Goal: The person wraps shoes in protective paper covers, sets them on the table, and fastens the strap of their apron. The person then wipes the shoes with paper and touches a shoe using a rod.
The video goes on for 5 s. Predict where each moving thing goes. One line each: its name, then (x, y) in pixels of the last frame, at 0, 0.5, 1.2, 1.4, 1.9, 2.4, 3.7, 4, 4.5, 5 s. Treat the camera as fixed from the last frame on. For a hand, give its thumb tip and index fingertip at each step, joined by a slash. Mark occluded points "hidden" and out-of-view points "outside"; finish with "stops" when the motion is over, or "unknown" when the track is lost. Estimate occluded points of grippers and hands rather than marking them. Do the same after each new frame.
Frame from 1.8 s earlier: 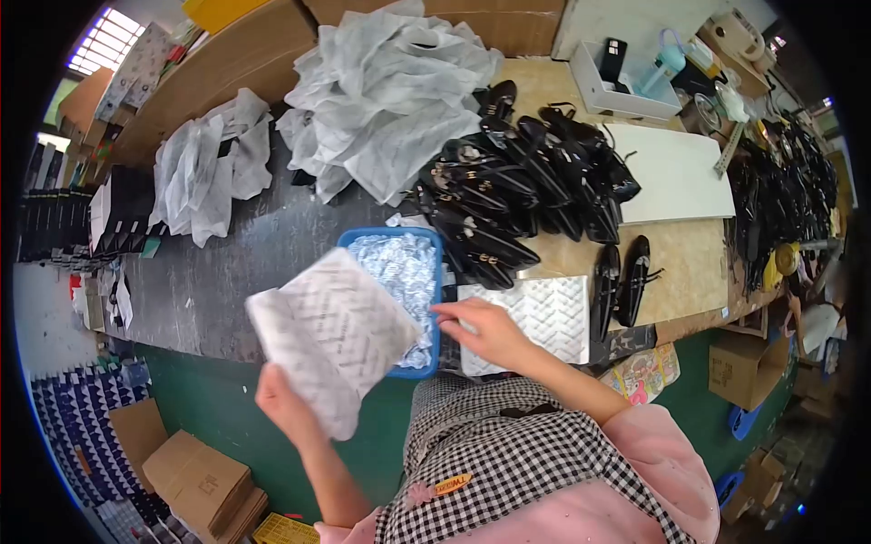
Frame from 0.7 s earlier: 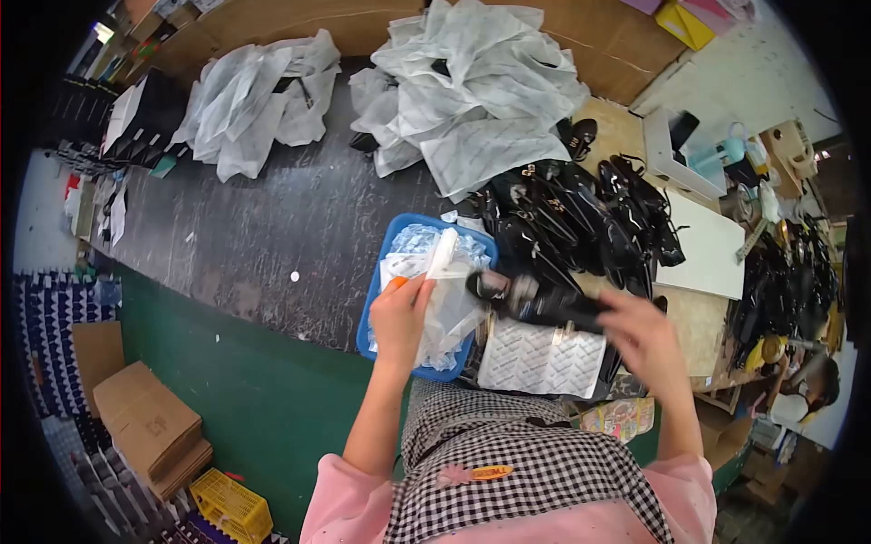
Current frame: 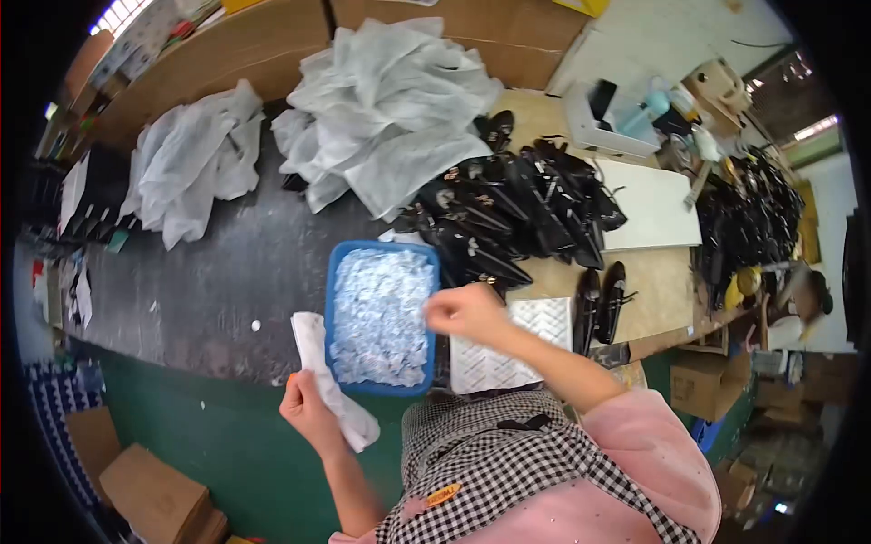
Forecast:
bunch of white printed shoe covers: (327, 381) (467, 340) (485, 307) (518, 306) (478, 340) (473, 315) (453, 282) (453, 312) (466, 300) (476, 304)
left hand: (303, 370)/(320, 382) (482, 349)/(478, 343) (482, 294)/(475, 289) (576, 354)/(575, 357) (455, 339)/(451, 346) (473, 307)/(468, 312) (488, 294)/(487, 292) (422, 320)/(423, 326) (447, 299)/(447, 306) (450, 301)/(451, 309)
right hand: (434, 320)/(428, 312) (500, 349)/(494, 345) (643, 316)/(631, 289) (542, 310)/(516, 298) (596, 257)/(597, 238) (611, 285)/(607, 256) (581, 320)/(563, 304) (455, 281)/(440, 260) (570, 160)/(586, 141) (553, 251)/(548, 242)

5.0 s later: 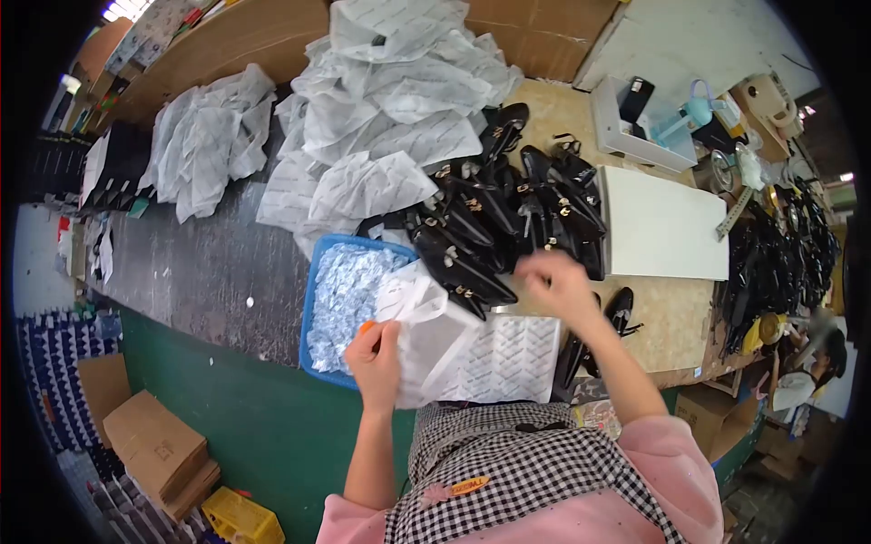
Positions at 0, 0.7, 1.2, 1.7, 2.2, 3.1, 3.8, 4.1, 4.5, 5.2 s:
bunch of white printed shoe covers: (422, 329) (429, 323) (407, 342) (415, 317) (359, 340) (380, 326) (401, 350) (392, 314) (331, 298) (390, 300)
black patent shoe: hidden hidden (569, 223) (481, 351) hidden hidden hidden hidden hidden hidden
black patent shoe: hidden hidden hidden hidden hidden hidden (532, 238) (474, 359) hidden hidden
left hand: (392, 323)/(395, 331) (474, 357)/(469, 359) (359, 338)/(366, 349) (439, 350)/(433, 354) (299, 352)/(311, 365) (421, 354)/(417, 354) (361, 343)/(362, 349) (421, 334)/(418, 334) (306, 333)/(313, 340) (389, 296)/(386, 300)
right hand: (528, 279)/(526, 267) (495, 356)/(483, 336) (573, 240)/(574, 224) (487, 359)/(475, 342) (428, 284)/(429, 275) (489, 370)/(463, 335) (529, 277)/(542, 244) (504, 378)/(479, 348) (326, 334)/(319, 299) (589, 294)/(586, 281)

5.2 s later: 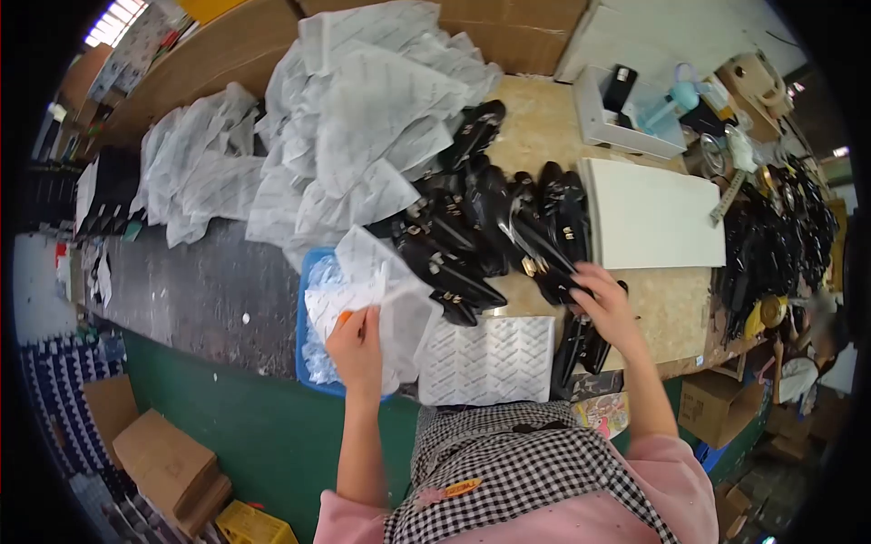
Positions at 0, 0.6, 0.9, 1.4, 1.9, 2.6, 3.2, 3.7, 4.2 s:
bunch of white printed shoe covers: (374, 313) (228, 374) (256, 366) (266, 351) (226, 409) (334, 337) (350, 321) (357, 317) (358, 344)
black patent shoe: (542, 256) (305, 392) (376, 383) (381, 379) hidden hidden hidden hidden hidden
black patent shoe: (475, 133) (475, 133) (475, 133) (475, 133) (475, 133) (475, 133) (475, 133) (471, 124) (426, 391)
left hand: (373, 310)/(370, 313) (239, 402)/(237, 400) (330, 399)/(319, 391) (312, 372)/(317, 371) (195, 431)/(202, 431) (327, 327)/(326, 329) (340, 335)/(349, 348) (322, 332)/(325, 340) (327, 343)/(329, 347)
right hand: (577, 294)/(573, 281) (372, 392)/(349, 386) (395, 387)/(378, 376) (434, 406)/(399, 412) (174, 357)/(169, 341) (507, 287)/(488, 256) (376, 337)/(375, 333) (448, 143)/(464, 141) (497, 264)/(485, 259)

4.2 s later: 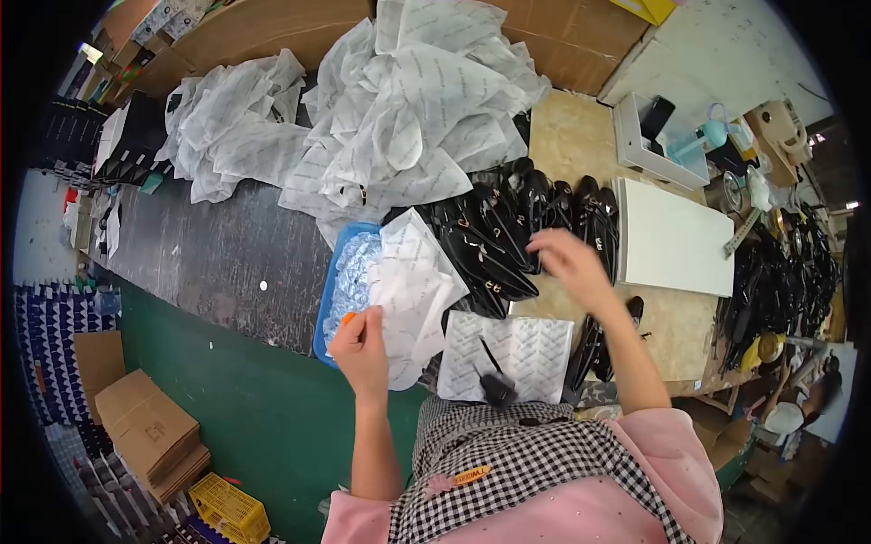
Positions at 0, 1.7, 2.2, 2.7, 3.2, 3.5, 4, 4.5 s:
bunch of white printed shoe covers: (406, 316) (315, 313) (404, 316) (413, 317) hidden hidden hidden hidden
white printed shoe cover: (422, 249) (422, 249) (422, 249) (422, 249) (417, 264) (401, 268) (429, 353) (378, 334)
black patent shoe: (490, 265) hidden (483, 254) (499, 328) hidden hidden hidden hidden
black patent shoe: hidden hidden hidden hidden hidden hidden (461, 286) (467, 269)
left hand: (374, 311)/(374, 316) (406, 323)/(410, 312) (364, 295)/(368, 299) (471, 338)/(469, 330) (393, 319)/(395, 306) (401, 287)/(385, 268) (409, 332)/(413, 327) (337, 345)/(330, 324)
right hand: (548, 256)/(537, 250) (415, 232)/(419, 202) (512, 289)/(516, 275) (497, 349)/(485, 337) (407, 225)/(424, 209) (383, 249)/(388, 253) (440, 342)/(444, 338) (482, 306)/(486, 277)

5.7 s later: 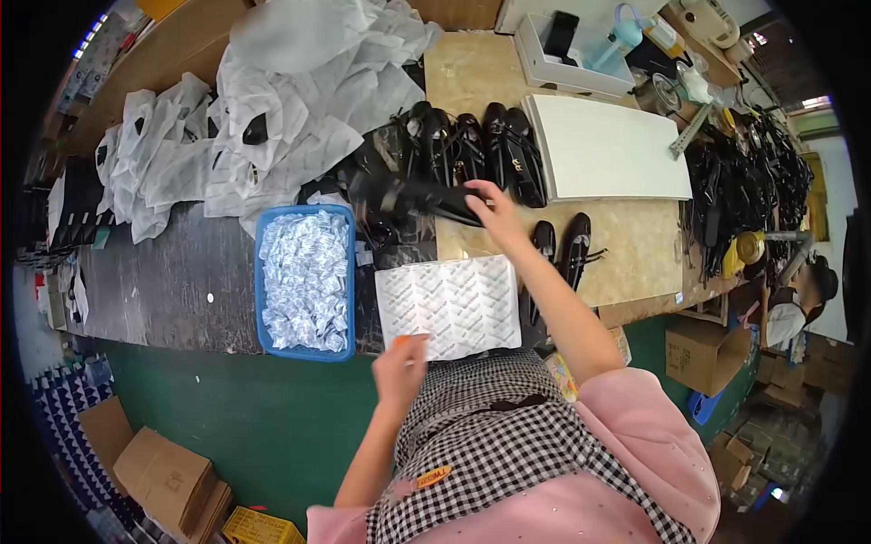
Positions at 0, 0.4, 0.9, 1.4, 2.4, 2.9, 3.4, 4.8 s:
stack of white printed shoe covers: (449, 307) (442, 308) (444, 322) (311, 338) (325, 273) (261, 315) (297, 279) (296, 280)
left hand: (418, 344)/(422, 338) (527, 316)/(500, 289) (465, 322)/(465, 308) (283, 346)/(299, 357) (350, 302)/(348, 303) (226, 320)/(242, 335) (296, 276)/(303, 297) (272, 289)/(276, 305)
right hand: (459, 210)/(460, 194) (498, 273)/(500, 237) (475, 276)/(467, 239) (312, 302)/(312, 283) (360, 286)/(349, 273) (323, 260)/(327, 257) (315, 283)/(319, 278) (322, 281)/(321, 273)

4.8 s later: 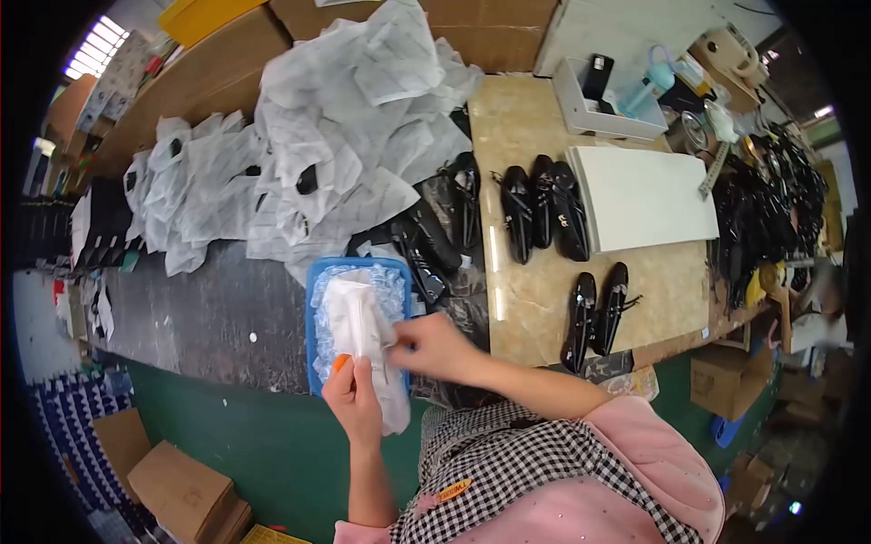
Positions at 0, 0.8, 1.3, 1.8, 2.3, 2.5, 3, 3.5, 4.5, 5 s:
stack of white printed shoe covers: (365, 343) (373, 306) (365, 321) (396, 299) (237, 395) (318, 375) (326, 345) (360, 372) (231, 393) (315, 356)
black patent shoe: (517, 214) (486, 333) hidden hidden hidden hidden hidden hidden hidden hidden
black patent shoe: (543, 200) (543, 200) (543, 200) (513, 288) hidden hidden hidden hidden hidden hidden
black patent shoe: (465, 200) (465, 200) (465, 200) (465, 200) (465, 200) (465, 200) (496, 344) (407, 472) hidden hidden
left hand: (352, 361)/(354, 374) (398, 319)/(393, 324) (358, 352)/(359, 366) (398, 309)/(393, 308) (240, 413)/(256, 424) (281, 384)/(292, 401) (346, 337)/(345, 346) (375, 381)/(376, 386) (232, 421)/(248, 432) (311, 365)/(311, 384)
right hand: (400, 351)/(396, 341) (549, 346)/(528, 331) (401, 343)/(392, 334) (542, 315)/(524, 275) (261, 412)/(258, 396) (426, 276)/(426, 257) (524, 309)/(500, 302) (456, 484)/(433, 455) (236, 402)/(234, 390) (456, 238)/(457, 224)

